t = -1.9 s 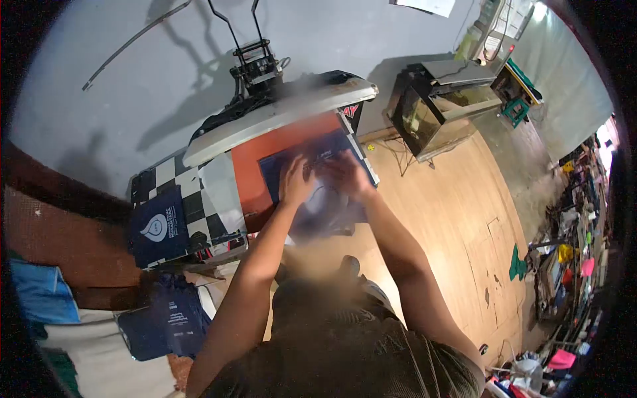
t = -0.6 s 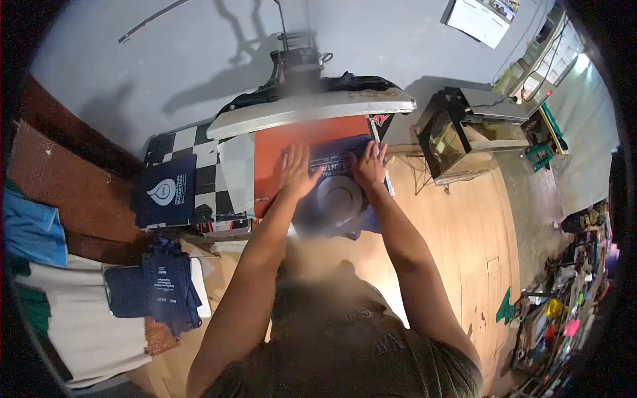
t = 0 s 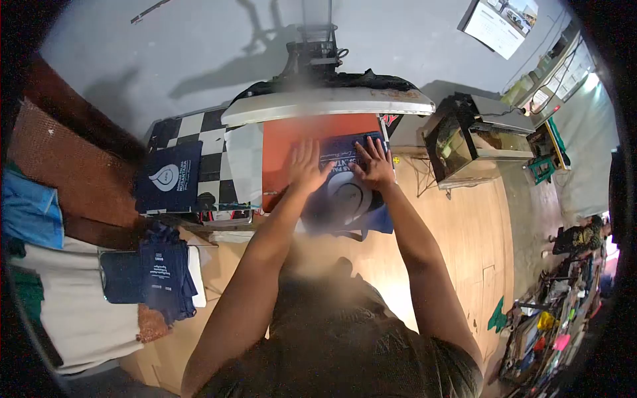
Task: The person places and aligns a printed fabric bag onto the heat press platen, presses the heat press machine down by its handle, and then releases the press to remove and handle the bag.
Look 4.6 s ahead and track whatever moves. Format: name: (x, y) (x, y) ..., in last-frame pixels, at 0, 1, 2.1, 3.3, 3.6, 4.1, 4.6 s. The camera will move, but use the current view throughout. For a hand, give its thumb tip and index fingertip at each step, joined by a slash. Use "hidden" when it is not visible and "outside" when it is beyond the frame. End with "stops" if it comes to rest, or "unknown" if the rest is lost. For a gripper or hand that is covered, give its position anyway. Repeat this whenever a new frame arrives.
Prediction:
navy printed fabric tote bag: (344, 187) (344, 187) (344, 187) (358, 206) (377, 229) (421, 262) (375, 232)
left hand: (332, 163)/(315, 139) (332, 164)/(317, 139) (425, 271)/(435, 249) (396, 213)/(418, 212) (402, 233)/(411, 230) (392, 205)/(395, 200) (381, 219)/(380, 216)

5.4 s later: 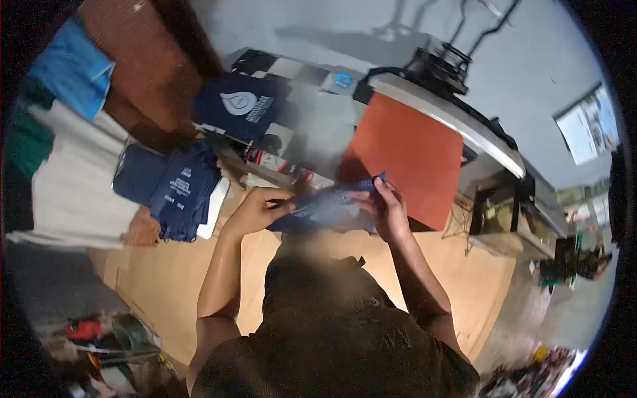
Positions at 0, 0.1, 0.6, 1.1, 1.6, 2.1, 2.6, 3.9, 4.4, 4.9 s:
navy printed fabric tote bag: (326, 209) (303, 196) (262, 169) (294, 156) (315, 173) (322, 183) (354, 174) (392, 172) (386, 170) (392, 173)
left hand: (292, 210)/(293, 204) (270, 198)/(272, 193) (287, 205)/(284, 200) (270, 204)/(279, 205) (254, 191)/(255, 187) (254, 197)/(250, 170) (285, 188)/(283, 160) (375, 172)/(379, 156) stops
right hand: (376, 181)/(366, 179) (349, 178)/(365, 150) (279, 164)/(283, 164) (297, 155)/(291, 147) (368, 159)/(365, 150) (397, 188)/(395, 180) (430, 185)/(434, 171) (457, 166)/(456, 159) (452, 160)/(443, 154) (462, 202)/(453, 191)

